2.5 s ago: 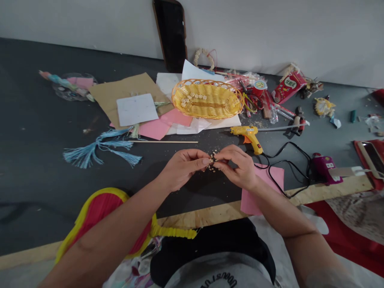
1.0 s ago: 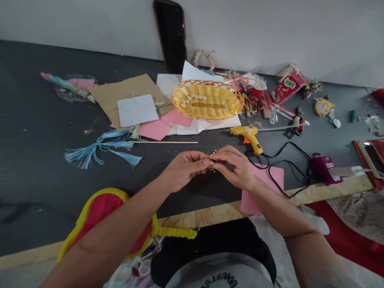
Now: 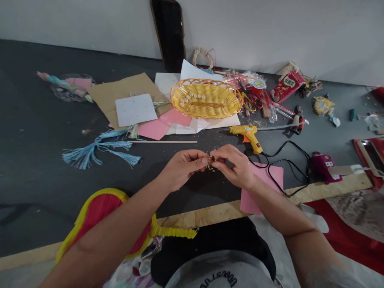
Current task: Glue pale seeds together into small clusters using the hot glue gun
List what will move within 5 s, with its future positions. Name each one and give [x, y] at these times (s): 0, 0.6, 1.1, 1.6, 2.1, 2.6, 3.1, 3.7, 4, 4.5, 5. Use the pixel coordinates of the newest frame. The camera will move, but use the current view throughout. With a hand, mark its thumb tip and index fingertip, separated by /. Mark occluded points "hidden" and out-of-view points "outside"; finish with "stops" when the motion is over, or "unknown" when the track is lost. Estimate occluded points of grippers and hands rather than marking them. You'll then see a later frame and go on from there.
small pale seed cluster: [209, 160] [197, 147] [204, 157] [211, 164] stops
left hand: [212, 161]/[210, 162] [199, 148]/[197, 149] [208, 161]/[205, 157] [213, 166]/[211, 165] [212, 164]/[212, 163] [211, 162]/[211, 165] [212, 163]/[213, 163] [212, 161]/[211, 164] [212, 162]/[211, 165] [211, 161]/[212, 163] [212, 163]/[213, 161]
right hand: [213, 163]/[209, 158] [217, 156]/[219, 159] [219, 158]/[216, 162] [212, 164]/[209, 162] [212, 164]/[210, 162] [213, 161]/[209, 161] [214, 162]/[208, 160] [212, 164]/[209, 160] [212, 163]/[207, 162] [211, 165]/[208, 158] [214, 162]/[209, 160]

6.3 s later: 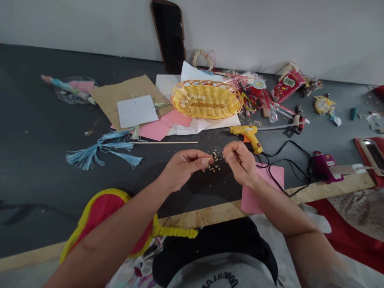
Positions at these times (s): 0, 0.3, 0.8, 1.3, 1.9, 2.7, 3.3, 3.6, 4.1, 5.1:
small pale seed cluster: [209, 159] [208, 159] [211, 164] [211, 164] [211, 163] [210, 163] [211, 163] [211, 164] [211, 164] [201, 152]
left hand: [212, 160]/[212, 159] [210, 160]/[209, 159] [213, 168]/[207, 167] [214, 166]/[211, 164] [212, 164]/[211, 164] [212, 163]/[208, 166] [212, 165]/[210, 166] [213, 166]/[210, 167] [213, 166]/[212, 162] [202, 153]/[199, 153]
right hand: [227, 152]/[226, 158] [228, 154]/[230, 166] [215, 166]/[207, 160] [216, 164]/[211, 166] [214, 165]/[206, 162] [213, 163]/[209, 165] [211, 166]/[209, 163] [211, 166]/[208, 165] [214, 163]/[206, 162] [236, 143]/[231, 136]

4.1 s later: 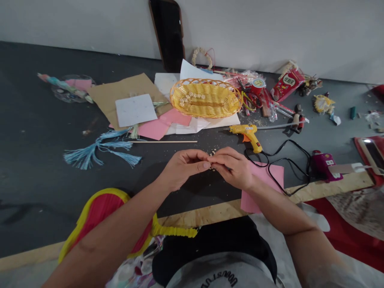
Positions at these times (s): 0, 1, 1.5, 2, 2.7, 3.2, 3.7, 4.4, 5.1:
small pale seed cluster: [211, 163] [200, 151] [200, 152] [198, 150] [193, 143] [195, 144] [194, 143] [197, 147] [198, 148]
yellow hot glue gun: [247, 132] [247, 132] [248, 134] [254, 129] [243, 143] [238, 145] [237, 152] [234, 155] [235, 154]
left hand: [213, 165]/[212, 162] [201, 152]/[198, 152] [202, 155]/[197, 153] [199, 152]/[195, 151] [194, 144]/[189, 148] [196, 145]/[192, 149] [195, 144]/[192, 147] [197, 147]/[195, 150] [198, 148]/[196, 151]
right hand: [214, 163]/[205, 161] [236, 142]/[230, 135] [254, 139]/[255, 140] [256, 137]/[257, 138] [250, 142]/[231, 153] [244, 143]/[229, 160] [236, 165]/[231, 141] [237, 166]/[228, 146] [239, 164]/[229, 147]

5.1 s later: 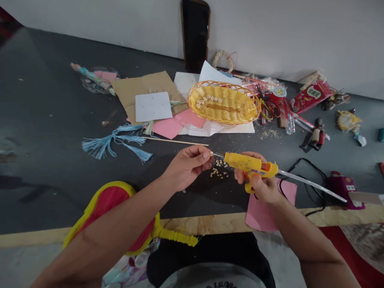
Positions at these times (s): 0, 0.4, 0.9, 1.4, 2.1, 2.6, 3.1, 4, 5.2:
small pale seed cluster: [211, 154] [211, 153] [211, 154] [211, 154] [211, 154] [211, 153] [209, 149] [209, 151] [224, 172]
yellow hot glue gun: [250, 166] [249, 167] [249, 166] [249, 166] [249, 166] [248, 166] [266, 148] [265, 153] [265, 153]
left hand: [212, 155]/[209, 157] [212, 155]/[209, 156] [212, 155]/[209, 157] [212, 154]/[209, 156] [212, 155]/[209, 156] [211, 155]/[206, 155] [210, 152]/[204, 153] [212, 153]/[206, 154] [226, 173]/[221, 173]
right hand: [253, 178]/[243, 156] [251, 178]/[242, 157] [251, 179]/[243, 160] [251, 179]/[243, 161] [250, 178]/[243, 159] [247, 180]/[242, 159] [276, 138]/[256, 149] [229, 175]/[227, 176] [226, 174]/[225, 176]

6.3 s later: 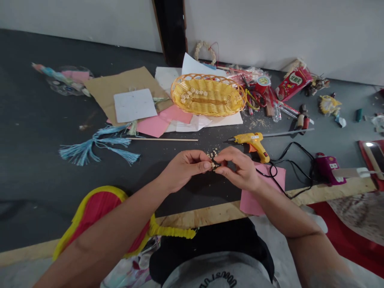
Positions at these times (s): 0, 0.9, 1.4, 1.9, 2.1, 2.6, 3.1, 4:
small pale seed cluster: [213, 165] [214, 173] [212, 170] [214, 167] [213, 168] [207, 157] [198, 147] [198, 146]
left hand: [215, 165]/[209, 168] [217, 174]/[210, 178] [215, 171]/[209, 172] [215, 167]/[213, 169] [216, 168]/[213, 169] [209, 158]/[207, 160] [201, 148]/[197, 152] [200, 148]/[196, 152]
right hand: [215, 171]/[214, 163] [213, 179]/[211, 175] [219, 172]/[211, 166] [214, 171]/[213, 166] [213, 172]/[212, 167] [232, 150]/[226, 149] unknown

